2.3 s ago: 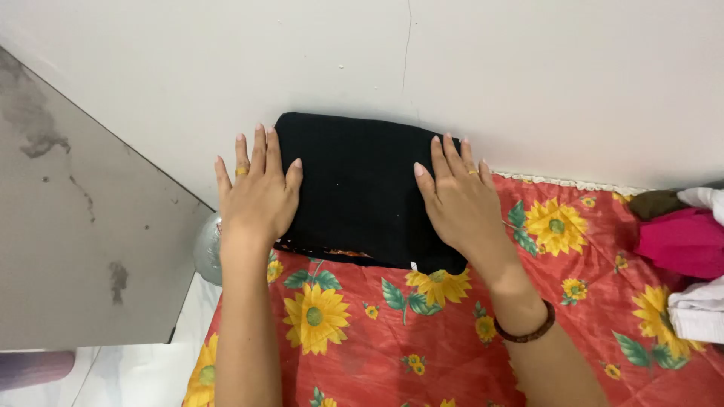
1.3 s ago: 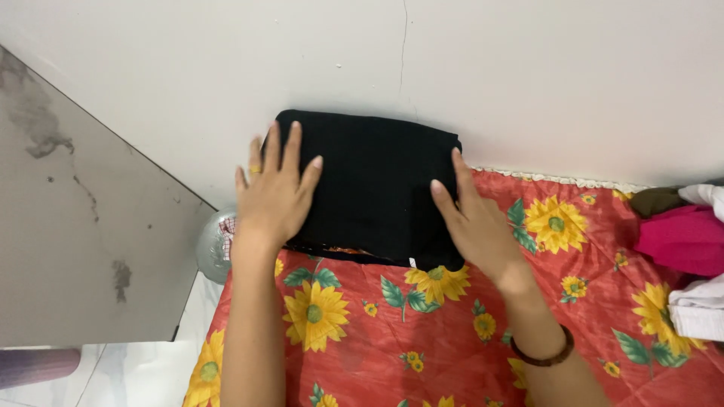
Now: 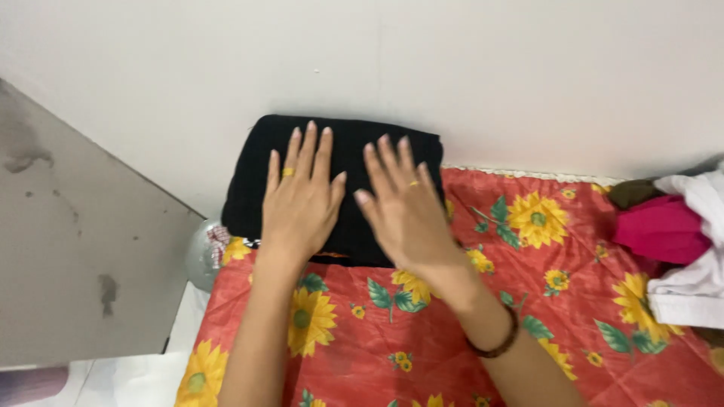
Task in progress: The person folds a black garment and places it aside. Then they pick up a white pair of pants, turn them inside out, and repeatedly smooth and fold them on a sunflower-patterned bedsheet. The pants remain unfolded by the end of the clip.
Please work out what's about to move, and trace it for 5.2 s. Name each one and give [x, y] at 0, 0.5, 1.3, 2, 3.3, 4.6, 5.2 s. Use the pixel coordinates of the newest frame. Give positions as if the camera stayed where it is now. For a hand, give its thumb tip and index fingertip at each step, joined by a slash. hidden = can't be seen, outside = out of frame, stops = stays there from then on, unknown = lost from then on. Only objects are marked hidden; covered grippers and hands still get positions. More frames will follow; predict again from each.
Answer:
white pants: [699, 266] [699, 266] [699, 266] outside outside [636, 250] [575, 260]
left hand: [343, 178]/[327, 131] [338, 183]/[321, 135] [654, 207]/[663, 172] outside [622, 153]/[604, 120] [534, 217]/[522, 167] [550, 224]/[519, 198]
right hand: [359, 194]/[367, 147] [360, 213]/[367, 159] [690, 217]/[695, 190] outside outside [598, 258]/[647, 197] [527, 243]/[514, 244]

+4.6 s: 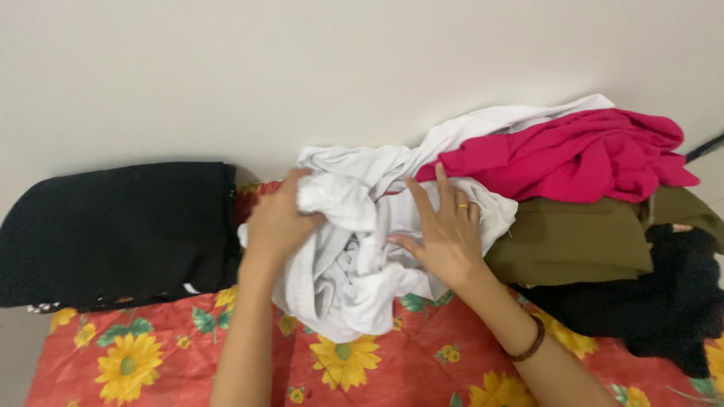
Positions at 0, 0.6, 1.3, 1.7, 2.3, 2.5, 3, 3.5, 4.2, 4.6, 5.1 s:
white pants: [368, 232] [351, 249] [350, 276] [356, 280] [347, 273] [351, 269] [345, 267] [349, 269] [358, 271] [365, 266] [369, 274]
left hand: [322, 217]/[310, 175] [327, 222]/[318, 201] [331, 192]/[331, 202] [347, 261]/[343, 168] [306, 209]/[317, 182] [255, 182]/[268, 189] [270, 206]/[265, 181] [357, 223]/[339, 166] [327, 180]/[338, 188] [351, 217]/[349, 210] [348, 194]/[354, 194]
right hand: [390, 238]/[410, 178] [354, 236]/[351, 238] [342, 234]/[337, 193] [355, 218]/[353, 201] [394, 263]/[374, 173] [416, 216]/[413, 198] [425, 202]/[415, 164] [387, 176]/[376, 156] [416, 208]/[409, 185] [421, 190]/[418, 160] [394, 193]/[406, 162]

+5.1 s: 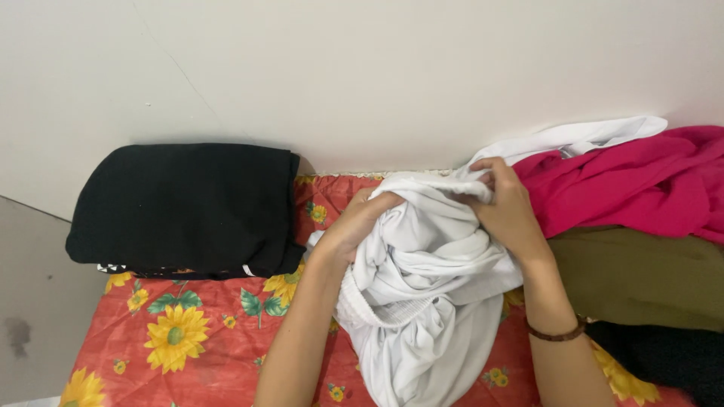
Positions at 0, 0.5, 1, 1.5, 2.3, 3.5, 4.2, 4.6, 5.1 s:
white pants: [424, 280] [420, 282] [420, 277] [426, 278] [425, 284] [422, 282] [416, 279] [421, 272] [420, 246]
left hand: [410, 195]/[414, 195] [396, 187]/[386, 172] [397, 180]/[385, 171] [430, 197]/[417, 173] [462, 218]/[461, 213] [416, 233]/[437, 196] [419, 225]/[444, 202] [403, 215]/[430, 196] [338, 199]/[363, 132]
right hand: [454, 200]/[471, 169] [416, 232]/[413, 214] [425, 212]/[429, 208] [513, 168]/[516, 177] [514, 176]/[510, 188] [439, 227]/[426, 187] [416, 211]/[420, 201] [435, 220]/[426, 192] [575, 161]/[581, 162]

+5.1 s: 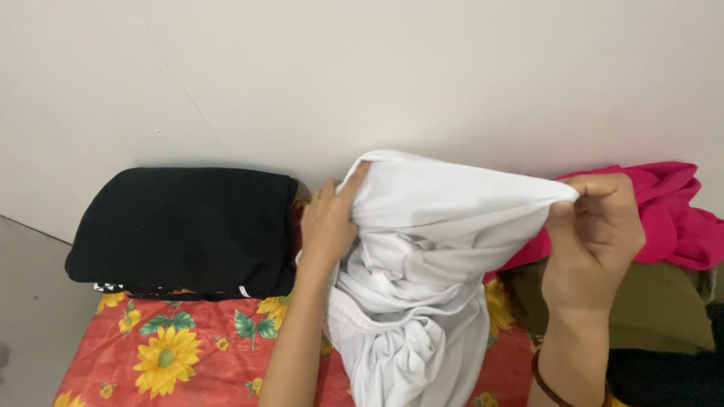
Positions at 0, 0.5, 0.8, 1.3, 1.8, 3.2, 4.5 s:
white pants: [419, 271] [411, 291] [410, 286] [410, 273] [409, 289] [419, 291] [418, 293]
left hand: [339, 223]/[364, 161] [461, 251]/[432, 191] [401, 197]/[412, 199] [317, 169]/[329, 178] [419, 252]/[427, 220] [434, 220]/[441, 215] [403, 252]/[398, 244]
right hand: [562, 197]/[568, 198] [444, 220]/[438, 211] [445, 221]/[453, 210] [507, 210]/[495, 191] [481, 225]/[474, 211] [510, 193]/[508, 189] [431, 244]/[425, 225]

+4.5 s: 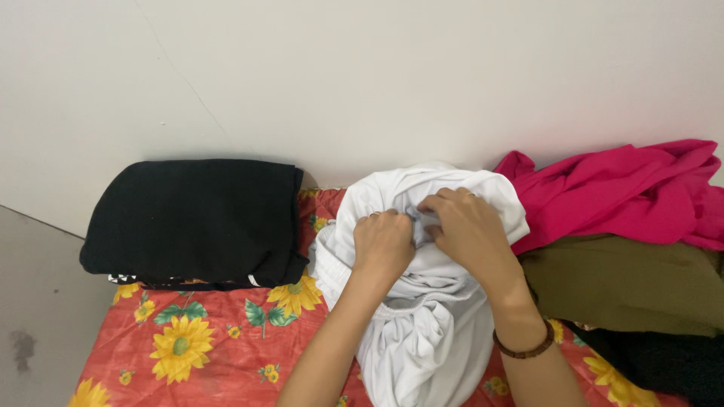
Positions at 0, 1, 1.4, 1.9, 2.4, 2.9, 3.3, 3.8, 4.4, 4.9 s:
left hand: [406, 241]/[401, 233] [432, 236]/[426, 259] [437, 272]/[427, 196] [358, 203]/[377, 202] [417, 196]/[388, 197] [401, 224]/[419, 151] [406, 258]/[458, 177] [433, 203]/[413, 149] [393, 234]/[406, 183] [337, 202]/[330, 190]
right hand: [433, 231]/[427, 213] [489, 228]/[492, 228] [445, 251]/[454, 213] [523, 195]/[494, 204] [507, 245]/[466, 241] [429, 224]/[414, 221] [411, 228]/[404, 227] [431, 219]/[436, 233] [664, 150]/[648, 162] [503, 171]/[512, 162]

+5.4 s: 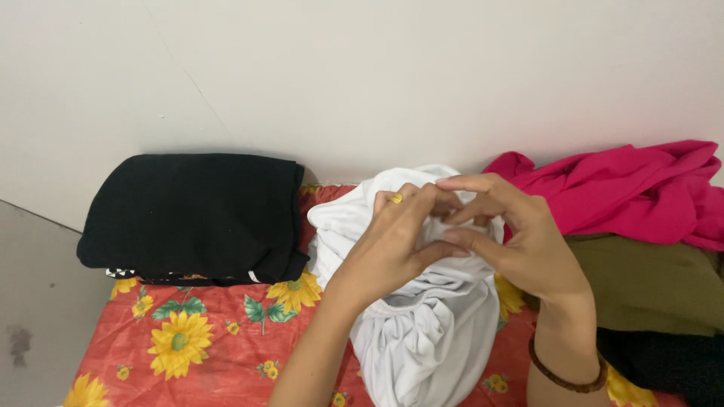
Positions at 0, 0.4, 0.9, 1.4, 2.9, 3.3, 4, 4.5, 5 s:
white pants: [419, 283] [418, 278] [419, 267] [422, 270] [438, 254] [440, 256] [448, 254] [441, 252] [439, 260]
left hand: [460, 248]/[456, 212] [411, 235]/[404, 235] [395, 244]/[382, 232] [380, 210]/[380, 197] [381, 261]/[362, 193] [365, 247]/[342, 235] [372, 214]/[366, 205] [383, 222]/[371, 178] [368, 244]/[377, 149]
right hand: [449, 232]/[445, 187] [455, 258]/[473, 244] [471, 241]/[506, 217] [514, 221]/[496, 179] [670, 158]/[703, 152] [698, 190]/[712, 191] [701, 194]/outside [417, 249]/[400, 199] [448, 211]/[435, 209]

